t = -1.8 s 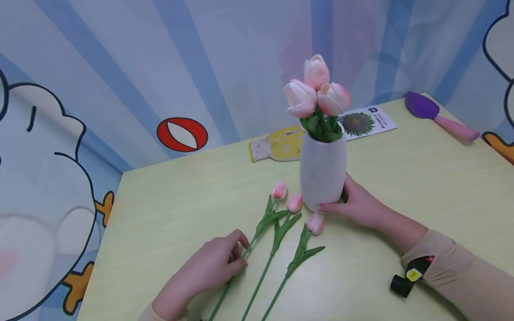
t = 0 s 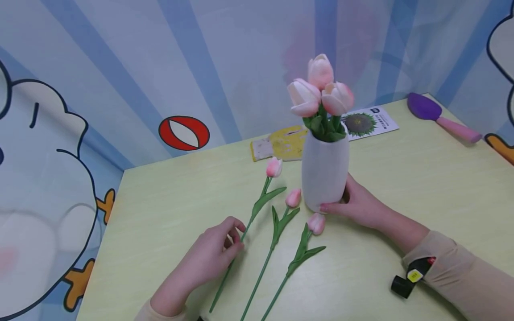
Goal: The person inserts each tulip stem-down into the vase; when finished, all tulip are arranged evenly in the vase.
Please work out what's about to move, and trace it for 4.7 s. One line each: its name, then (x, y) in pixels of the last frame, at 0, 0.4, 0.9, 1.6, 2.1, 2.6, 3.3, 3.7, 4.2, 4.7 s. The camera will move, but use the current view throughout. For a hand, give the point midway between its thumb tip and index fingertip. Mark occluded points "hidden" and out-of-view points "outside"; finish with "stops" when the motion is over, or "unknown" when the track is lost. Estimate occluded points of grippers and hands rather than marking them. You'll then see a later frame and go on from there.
pink tulip with green stem: (249, 224) (247, 216) (244, 212) (243, 208) (237, 202) (232, 197) (221, 193) (216, 193) (213, 192) (207, 190)
left hand: (245, 232) (245, 227) (243, 224) (243, 222) (240, 218) (237, 214) (233, 211) (230, 210) (228, 208) (225, 208)

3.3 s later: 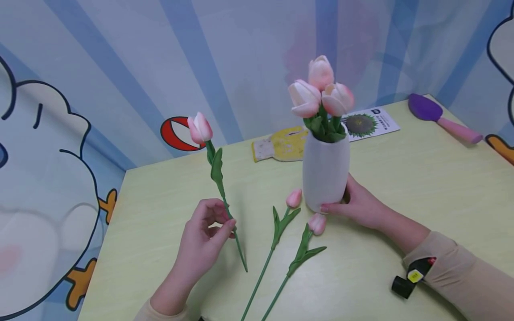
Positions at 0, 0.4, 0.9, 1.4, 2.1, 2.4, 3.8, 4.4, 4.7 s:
pink tulip with green stem: (222, 193) (217, 193) (215, 193) (209, 191) (214, 188) (218, 186) (226, 177) (224, 174) (217, 166)
left hand: (234, 211) (231, 210) (229, 208) (226, 208) (231, 204) (235, 203) (244, 196) (245, 193) (241, 187)

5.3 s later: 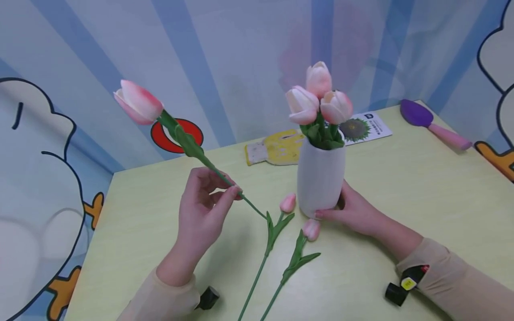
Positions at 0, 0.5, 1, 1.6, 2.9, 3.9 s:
pink tulip with green stem: (202, 159) (199, 150) (200, 145) (190, 144) (157, 140) (143, 131)
left hand: (233, 182) (232, 175) (238, 171) (240, 166) (231, 147) (225, 136)

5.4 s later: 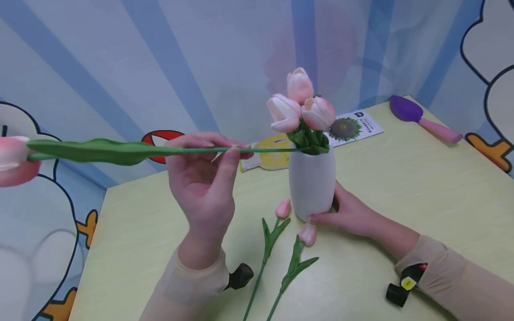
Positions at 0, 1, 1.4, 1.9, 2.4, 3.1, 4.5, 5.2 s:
pink tulip with green stem: (146, 151) (189, 147) (198, 136) (206, 133) (216, 133) (248, 127) (287, 133) (299, 142)
left hand: (228, 147) (257, 145) (263, 141) (271, 143) (275, 143) (287, 145) (279, 138) (291, 148)

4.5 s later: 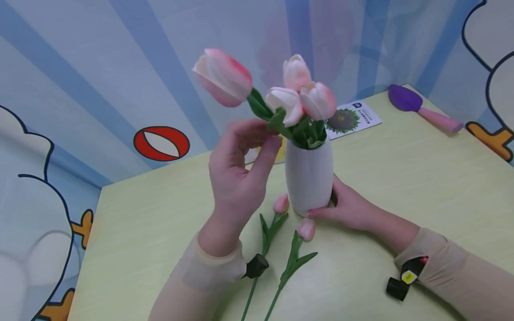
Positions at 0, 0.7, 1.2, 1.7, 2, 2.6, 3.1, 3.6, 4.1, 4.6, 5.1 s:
pink tulip with green stem: (281, 128) (294, 136) stops
left hand: (272, 133) (285, 143) (287, 147) (285, 149) (283, 153) (280, 169) (280, 191) (273, 206) (271, 218) (266, 232) (263, 256)

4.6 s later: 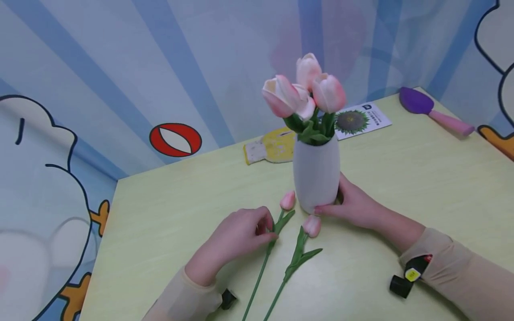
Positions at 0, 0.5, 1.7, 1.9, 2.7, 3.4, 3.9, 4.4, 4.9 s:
pink tulip with green stem: (267, 254) (267, 254) (267, 254) (267, 252) (262, 240) (264, 240) (264, 237) (261, 216) (254, 201)
left hand: (272, 227) (269, 250) (260, 267) (257, 265) (257, 245) (257, 243) (254, 246) (253, 235) (251, 224)

